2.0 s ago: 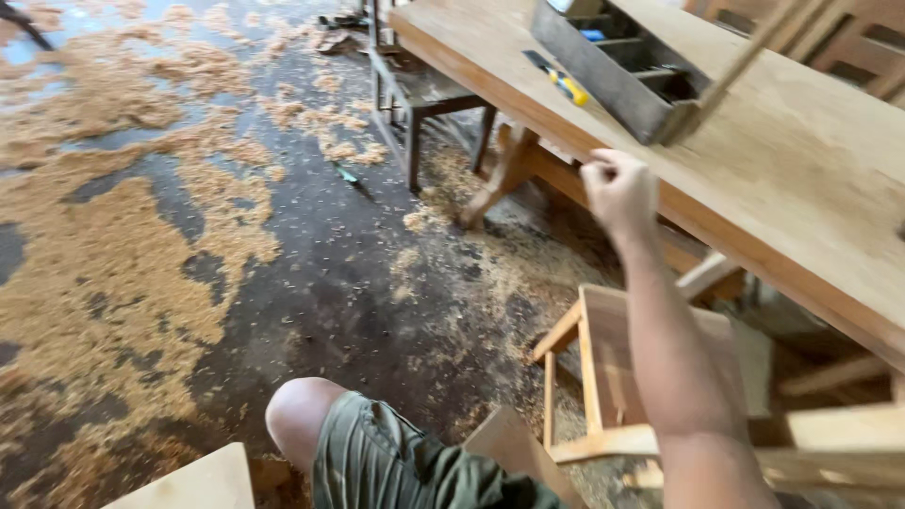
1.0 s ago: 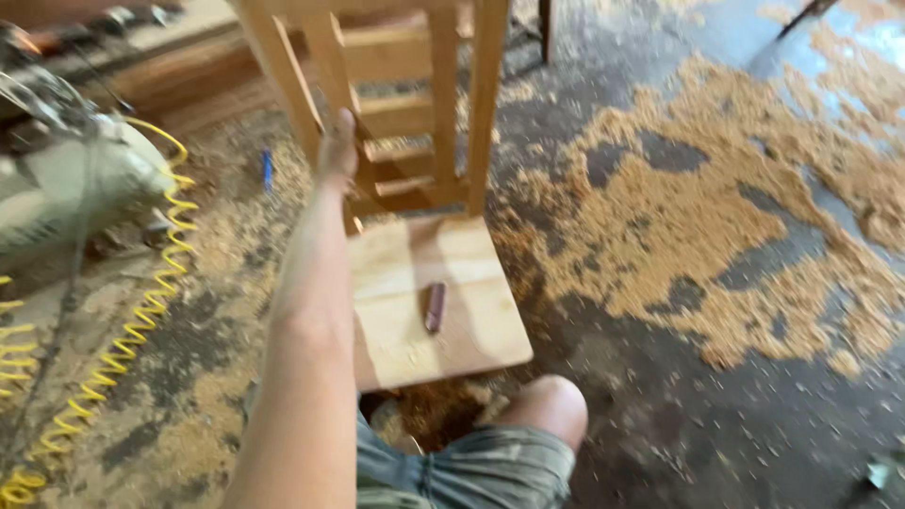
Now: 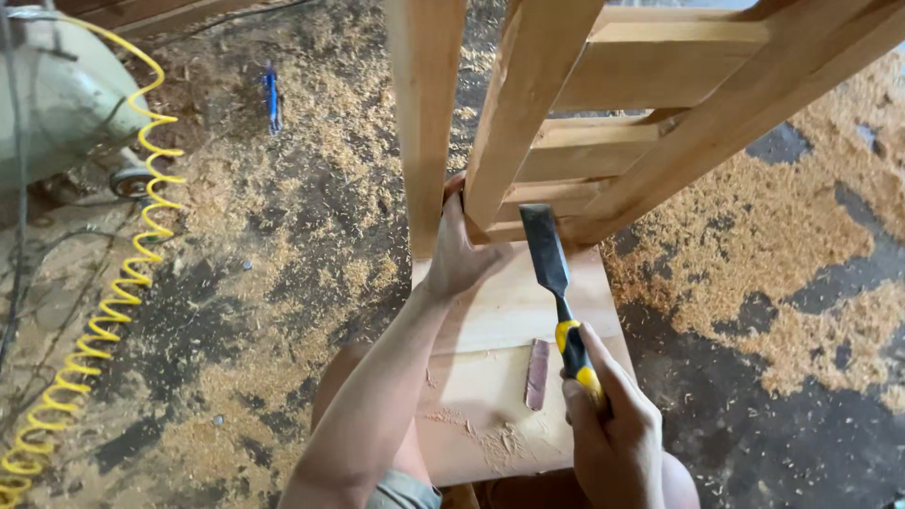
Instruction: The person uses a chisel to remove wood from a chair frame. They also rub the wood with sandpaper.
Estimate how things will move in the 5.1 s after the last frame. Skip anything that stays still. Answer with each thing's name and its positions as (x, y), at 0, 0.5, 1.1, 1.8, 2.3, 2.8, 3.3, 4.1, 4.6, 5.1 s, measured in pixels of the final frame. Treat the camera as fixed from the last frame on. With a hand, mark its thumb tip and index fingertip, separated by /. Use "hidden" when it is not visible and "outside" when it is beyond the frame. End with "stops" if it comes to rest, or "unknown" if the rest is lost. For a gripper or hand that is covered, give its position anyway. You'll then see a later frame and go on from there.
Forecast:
chisel with yellow and black handle: (564, 314) (577, 290) (577, 299) (573, 286) (582, 289) (588, 303) (586, 292) (591, 290) (591, 290) (595, 281)
left hand: (510, 249)/(472, 175) (545, 272)/(481, 180) (545, 274)/(486, 181) (545, 263)/(493, 186) (543, 264)/(486, 182) (543, 261)/(489, 179) (543, 255)/(490, 185) (544, 256)/(493, 182) (551, 248)/(495, 184) (550, 244)/(501, 184)
right hand: (574, 384)/(588, 327) (589, 369)/(601, 312) (589, 365)/(598, 309) (589, 356)/(596, 299) (600, 368)/(607, 309) (604, 378)/(612, 319) (604, 368)/(611, 312) (609, 368)/(618, 311) (609, 363)/(614, 303) (611, 357)/(619, 303)

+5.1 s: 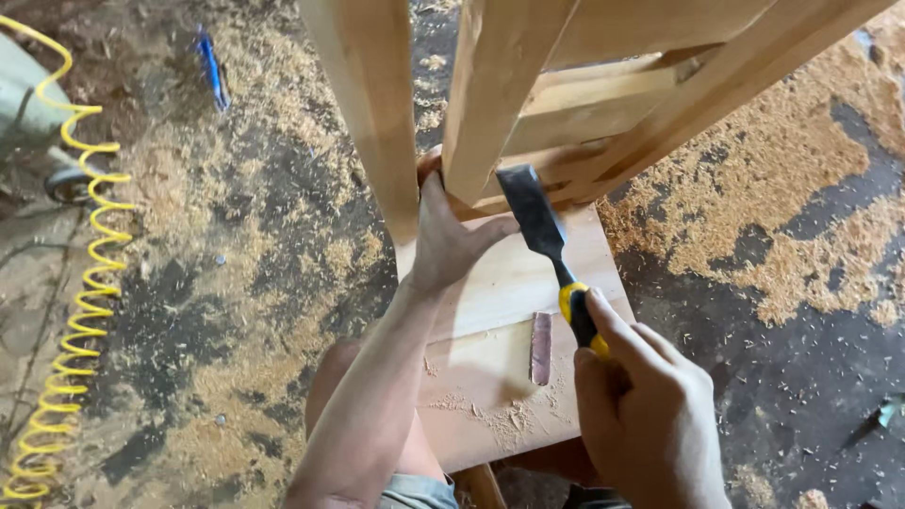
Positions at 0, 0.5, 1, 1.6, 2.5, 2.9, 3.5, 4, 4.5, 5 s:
chisel with yellow and black handle: (564, 276) (557, 283) (558, 285) (557, 279) (557, 279) (548, 279) (556, 274) (547, 271) (549, 265) (546, 262)
left hand: (515, 229)/(455, 162) (509, 239)/(453, 155) (517, 237)/(448, 159) (508, 234)/(448, 161) (461, 184)/(446, 157) (472, 190)/(451, 164) (476, 187)/(458, 157) (498, 197)/(465, 162) stops
right hand: (588, 359)/(591, 299) (578, 365)/(581, 303) (585, 369)/(590, 305) (581, 364)/(584, 302) (575, 351)/(581, 291) (569, 349)/(571, 286) (582, 357)/(584, 295) (572, 341)/(573, 281) (568, 338)/(571, 275) (568, 324)/(568, 263)

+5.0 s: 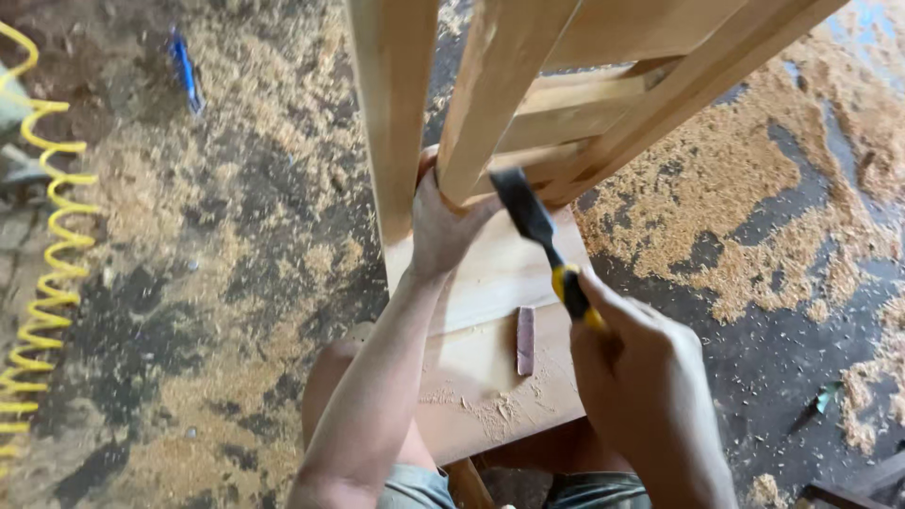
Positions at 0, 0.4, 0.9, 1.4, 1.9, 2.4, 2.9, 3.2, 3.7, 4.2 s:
chisel with yellow and black handle: (556, 260) (555, 267) (552, 268) (548, 262) (543, 263) (544, 268) (550, 272) (544, 269) (537, 250) (548, 265)
left hand: (507, 204)/(458, 159) (508, 211)/(456, 160) (510, 214)/(457, 159) (505, 211)/(460, 162) (500, 209)/(453, 164) (504, 227)/(456, 170) (526, 260)/(443, 159) (526, 251)/(442, 160) (522, 238)/(443, 162) (525, 251)/(443, 159)
right hand: (578, 318)/(577, 261) (579, 343)/(579, 279) (571, 339)/(573, 277) (562, 331)/(567, 273) (562, 333)/(567, 277) (556, 335)/(563, 280) (566, 346)/(568, 280) (558, 337)/(563, 278) (548, 320)/(554, 261) (564, 338)/(568, 277)

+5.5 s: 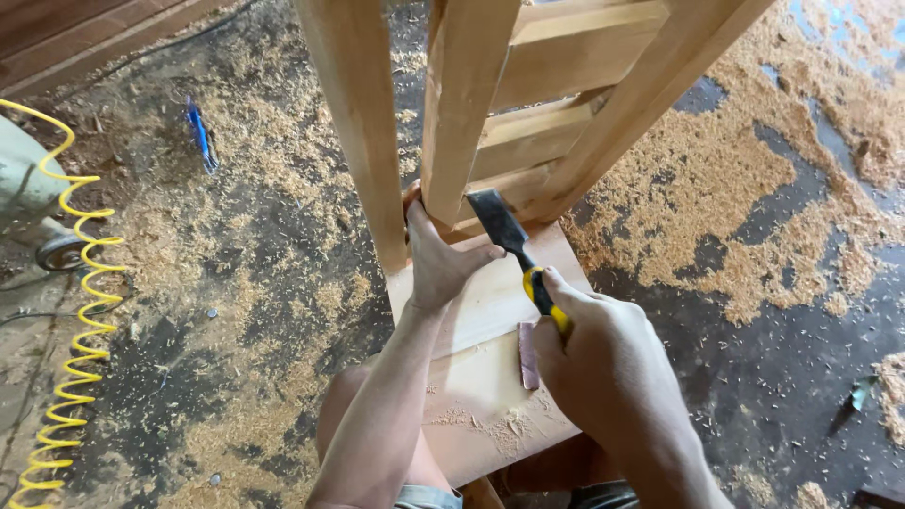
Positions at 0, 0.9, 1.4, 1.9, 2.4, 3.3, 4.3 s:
chisel with yellow and black handle: (527, 264) (543, 306) (575, 251) (593, 198) (588, 194) (582, 193) (577, 191)
left hand: (506, 253)/(423, 183) (483, 255)/(430, 192) (476, 238)/(432, 192) (426, 223)/(428, 196) (420, 222)/(429, 206) (414, 223)/(432, 215) (416, 220)/(438, 208)
right hand: (544, 322)/(542, 279) (565, 362)/(564, 308) (641, 294)/(642, 268) (706, 175)/(688, 190) (694, 153)/(682, 179) (688, 159)/(676, 186) (677, 150)/(667, 175)

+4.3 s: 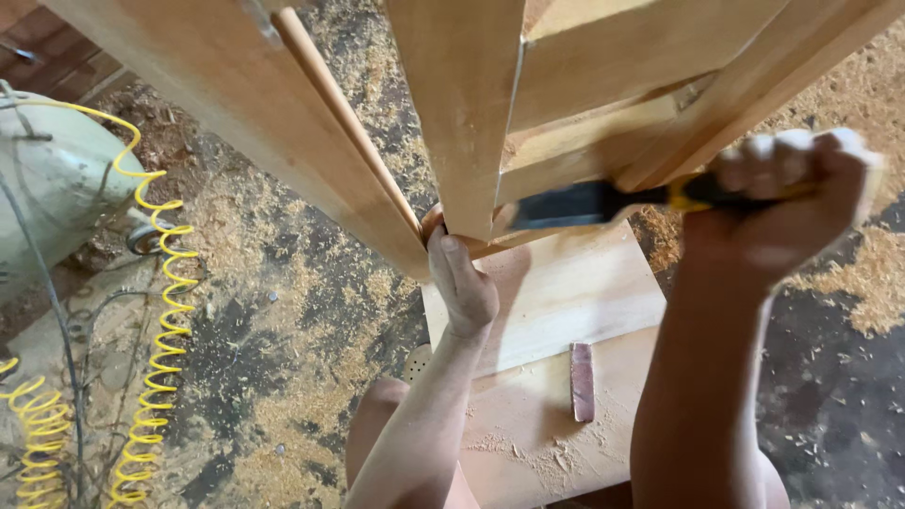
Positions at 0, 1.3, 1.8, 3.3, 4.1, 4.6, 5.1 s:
chisel with yellow and black handle: (658, 195) (663, 194) (660, 185) (660, 189) (642, 190) (633, 189) (610, 284)
left hand: (442, 238)/(473, 217) (442, 236)/(466, 216) (443, 234)/(465, 211) (448, 238)/(471, 218) (447, 239)/(469, 219) (451, 242)/(468, 220) (434, 244)/(453, 228)
right hand: (824, 144)/(800, 182) (821, 148)/(810, 175) (830, 143)/(822, 169) (826, 144)/(813, 182) (793, 154)/(783, 175) (776, 153)/(773, 166) (682, 339)/(684, 323)

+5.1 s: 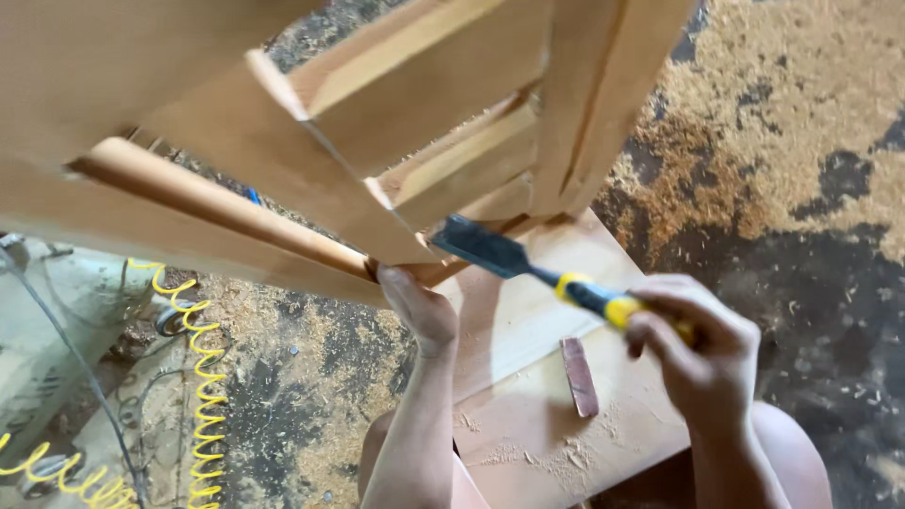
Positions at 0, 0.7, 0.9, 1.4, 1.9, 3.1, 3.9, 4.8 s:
chisel with yellow and black handle: (552, 279) (489, 308) (495, 341) (553, 293) (514, 316) (489, 323) (479, 326) (479, 344)
left hand: (387, 273)/(409, 254) (402, 267)/(405, 244) (393, 266)/(415, 245) (401, 252)/(422, 234) (430, 245)/(415, 229) (442, 243)/(415, 230) stops
right hand: (630, 319)/(627, 302) (518, 396)/(513, 335) (515, 403)/(509, 338) (584, 370)/(588, 315) (556, 383)/(547, 330) (520, 400)/(518, 336) (515, 408)/(508, 344) (497, 403)/(501, 343)

